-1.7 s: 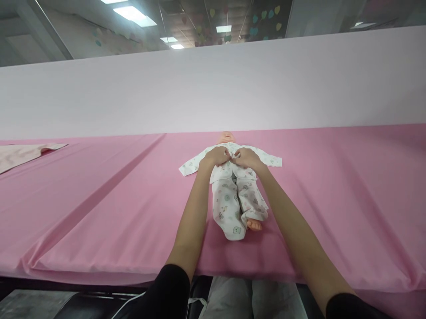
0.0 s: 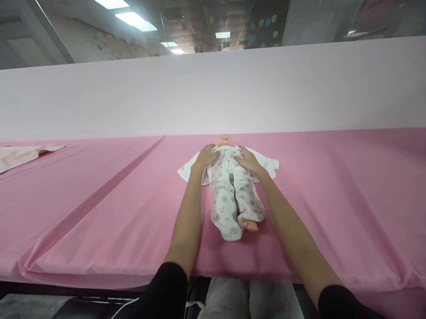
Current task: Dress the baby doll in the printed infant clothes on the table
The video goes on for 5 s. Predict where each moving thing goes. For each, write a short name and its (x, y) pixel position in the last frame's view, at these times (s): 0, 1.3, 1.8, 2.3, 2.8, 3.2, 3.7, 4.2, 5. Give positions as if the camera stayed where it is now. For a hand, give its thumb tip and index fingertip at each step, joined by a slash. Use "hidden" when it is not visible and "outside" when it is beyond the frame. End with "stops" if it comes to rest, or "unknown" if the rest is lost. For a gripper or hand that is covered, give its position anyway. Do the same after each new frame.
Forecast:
white printed baby pants: (234, 191) (240, 204) (244, 212) (241, 221) (237, 220) stops
left hand: (219, 152)/(217, 147) (224, 181)/(215, 180) (223, 181)/(217, 182) (218, 185)/(217, 183) stops
right hand: (236, 156)/(238, 146) (243, 189)/(247, 171) (242, 186)/(254, 187) stops

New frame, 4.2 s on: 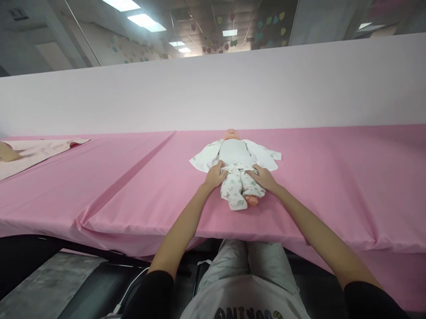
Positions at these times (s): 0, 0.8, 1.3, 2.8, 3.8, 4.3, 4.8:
right hand: (247, 171)/(254, 174) (247, 171)/(254, 174) (247, 170)/(254, 174) (247, 171)/(254, 174) (247, 171)/(255, 175) (248, 169)/(252, 174) (248, 171)/(246, 169)

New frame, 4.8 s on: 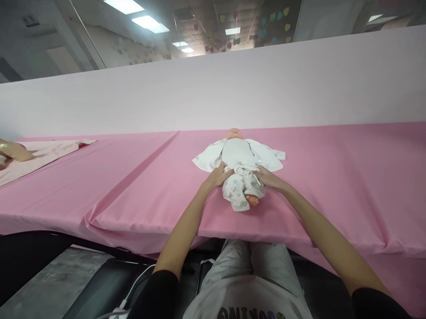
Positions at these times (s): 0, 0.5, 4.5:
white printed baby pants: (242, 186) (243, 188) (281, 285)
left hand: (234, 170)/(228, 169) (248, 195)/(234, 181) (269, 308)/(272, 278)
right hand: (251, 170)/(249, 169) (244, 206)/(246, 176) (286, 291)/(282, 269)

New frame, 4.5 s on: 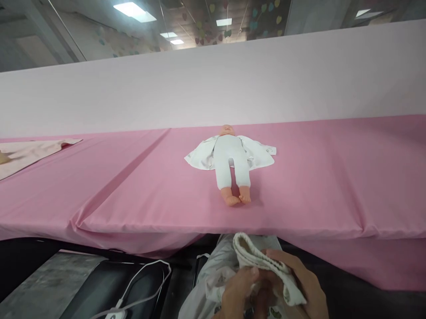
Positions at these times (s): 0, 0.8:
white printed baby pants: (268, 273) (265, 281)
left hand: (257, 295)/(259, 268) (262, 292)/(252, 282)
right hand: (273, 279)/(269, 259) (258, 301)/(274, 291)

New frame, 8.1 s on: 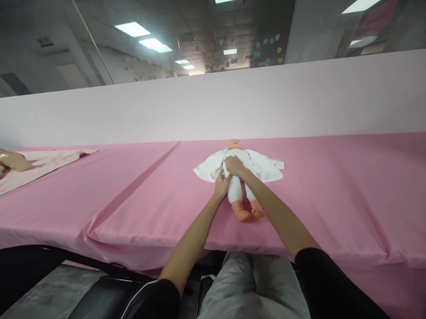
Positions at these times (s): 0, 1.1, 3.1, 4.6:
baby doll with white cloth body: (240, 167) (240, 166) (247, 166) (251, 166)
white printed baby shirt: (245, 163) (241, 164) (227, 170) hidden
left hand: (232, 173)/(226, 166) (208, 173)/(206, 167) (219, 171)/(213, 172) unknown
right hand: (226, 164)/(224, 164) (214, 164)/(212, 160) (216, 168)/(218, 165) (212, 165)/(215, 165)

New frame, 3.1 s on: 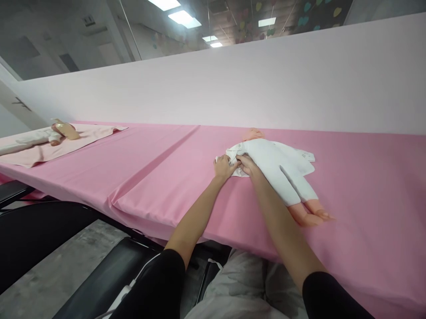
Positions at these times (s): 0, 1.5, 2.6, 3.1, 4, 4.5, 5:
baby doll with white cloth body: (272, 159) (276, 161) (274, 159) (269, 159) (272, 160) (256, 162) (257, 162)
white printed baby shirt: (248, 161) hidden (253, 164) (249, 164) (277, 161) stops
right hand: (235, 157)/(238, 155) (231, 154)/(234, 154) (220, 150)/(222, 152) (250, 112)/(256, 108) (287, 154)/(289, 158) (270, 165)/(272, 168) (269, 164)/(274, 151)

